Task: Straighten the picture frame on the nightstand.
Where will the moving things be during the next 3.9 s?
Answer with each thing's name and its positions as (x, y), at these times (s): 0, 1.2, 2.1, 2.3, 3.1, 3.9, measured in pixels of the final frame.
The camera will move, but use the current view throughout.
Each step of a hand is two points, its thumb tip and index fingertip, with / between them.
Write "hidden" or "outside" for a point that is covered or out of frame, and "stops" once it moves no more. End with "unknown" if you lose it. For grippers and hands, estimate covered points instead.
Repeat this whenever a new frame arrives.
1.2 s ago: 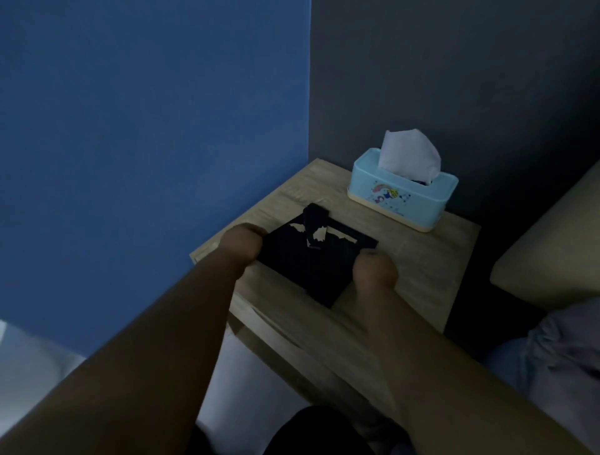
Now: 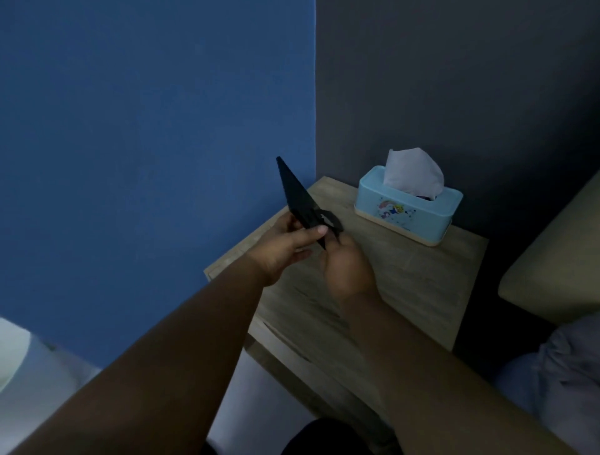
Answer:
picture frame with floral border and black back: (302, 205) (308, 220) (339, 219) (346, 220) (364, 235) (353, 237)
left hand: (322, 229)/(313, 212) (281, 206)/(281, 191) (329, 189)/(343, 182) (326, 186)/(349, 185) (306, 193)/(301, 205) (311, 197)/(308, 211)
right hand: (328, 248)/(328, 235) (341, 253)/(344, 232) (324, 236)/(339, 205) (341, 235)/(343, 208) (413, 228)/(404, 220) (402, 228)/(395, 218)

